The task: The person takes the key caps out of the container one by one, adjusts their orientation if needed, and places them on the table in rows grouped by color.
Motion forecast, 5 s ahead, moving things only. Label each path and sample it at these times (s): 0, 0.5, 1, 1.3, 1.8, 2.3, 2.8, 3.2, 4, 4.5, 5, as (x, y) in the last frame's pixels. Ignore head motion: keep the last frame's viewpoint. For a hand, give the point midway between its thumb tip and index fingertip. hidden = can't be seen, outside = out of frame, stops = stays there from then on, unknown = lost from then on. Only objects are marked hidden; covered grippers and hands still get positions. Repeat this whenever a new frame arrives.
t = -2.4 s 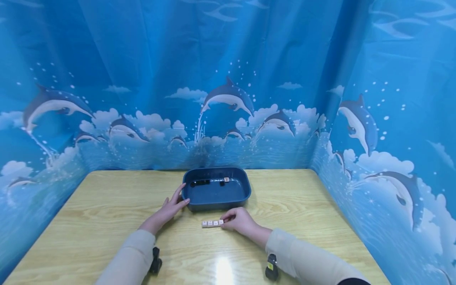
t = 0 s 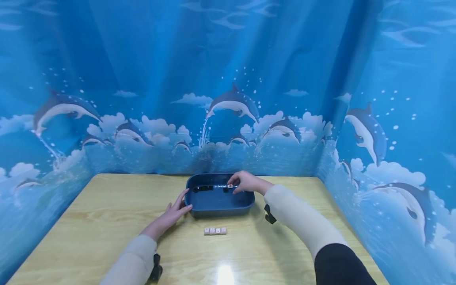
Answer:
pale pink key cap: (230, 186) (230, 186) (230, 191) (228, 197) (227, 198) (229, 195) (234, 201) (233, 211) (230, 227) stops
right hand: (230, 189) (226, 192) (227, 196) (226, 199) (224, 199) (226, 198) (230, 204) (229, 213) (228, 227) (228, 231) (227, 232)

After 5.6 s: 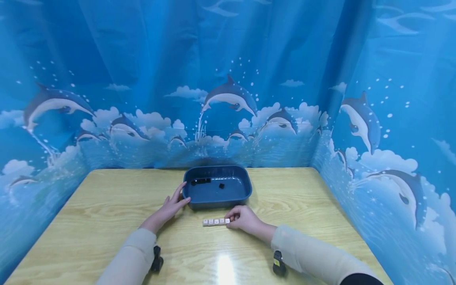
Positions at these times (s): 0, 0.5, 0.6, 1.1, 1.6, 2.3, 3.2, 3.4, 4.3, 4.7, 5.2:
black key cap: (222, 186) (222, 186) (222, 186) (222, 186) (222, 186) (222, 186) (222, 186) (222, 187) (222, 192) (224, 190) (225, 195)
right hand: (225, 223) (226, 222) (226, 222) (225, 214) (225, 193) (223, 187) (220, 190) (220, 192) (222, 194) (224, 192) (223, 197)

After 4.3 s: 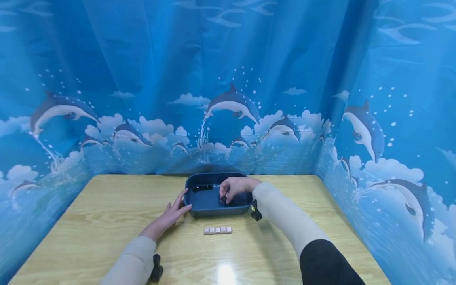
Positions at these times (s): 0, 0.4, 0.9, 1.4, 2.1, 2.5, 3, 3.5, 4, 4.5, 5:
black key cap: (224, 199) (226, 197) (227, 202) (221, 210) (208, 232) (206, 242) (206, 247) stops
right hand: (224, 201) (225, 199) (224, 204) (219, 212) (206, 235) (204, 246) (203, 251) (203, 251) (203, 237) (202, 214) (205, 197)

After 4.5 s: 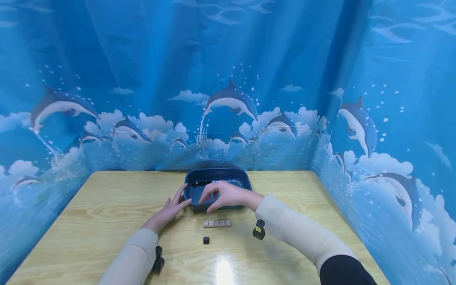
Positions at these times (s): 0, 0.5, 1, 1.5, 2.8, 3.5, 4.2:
black key cap: (209, 182) (209, 182) (209, 182) (207, 183) (216, 189) (218, 192) (224, 189)
right hand: (202, 208) (204, 191) (207, 184) (207, 186) (212, 195) (217, 196) (223, 193)

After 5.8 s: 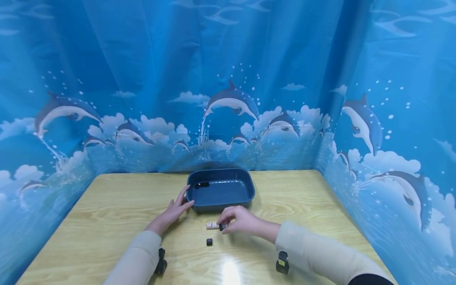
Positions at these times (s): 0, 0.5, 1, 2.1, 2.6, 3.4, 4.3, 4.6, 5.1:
black key cap: (222, 226) (218, 234) (216, 241) stops
right hand: (219, 229) (214, 237) (213, 243) (209, 238) (206, 219) (207, 188) (206, 186) (205, 189) (206, 194)

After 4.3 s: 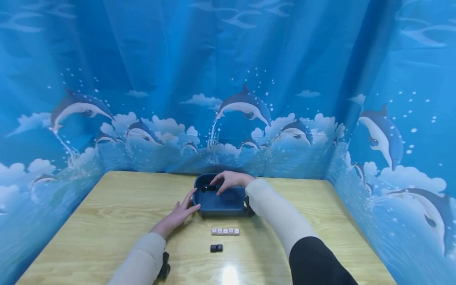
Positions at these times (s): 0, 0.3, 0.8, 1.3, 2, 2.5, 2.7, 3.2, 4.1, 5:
black key cap: (212, 188) (213, 188) (217, 193) (221, 197) (225, 199) (231, 198) (233, 202) (235, 212) (229, 232) (228, 245)
right hand: (213, 190) (212, 192) (213, 198) (220, 202) (223, 200) (229, 202) (231, 205) (232, 215) (228, 234) (225, 247)

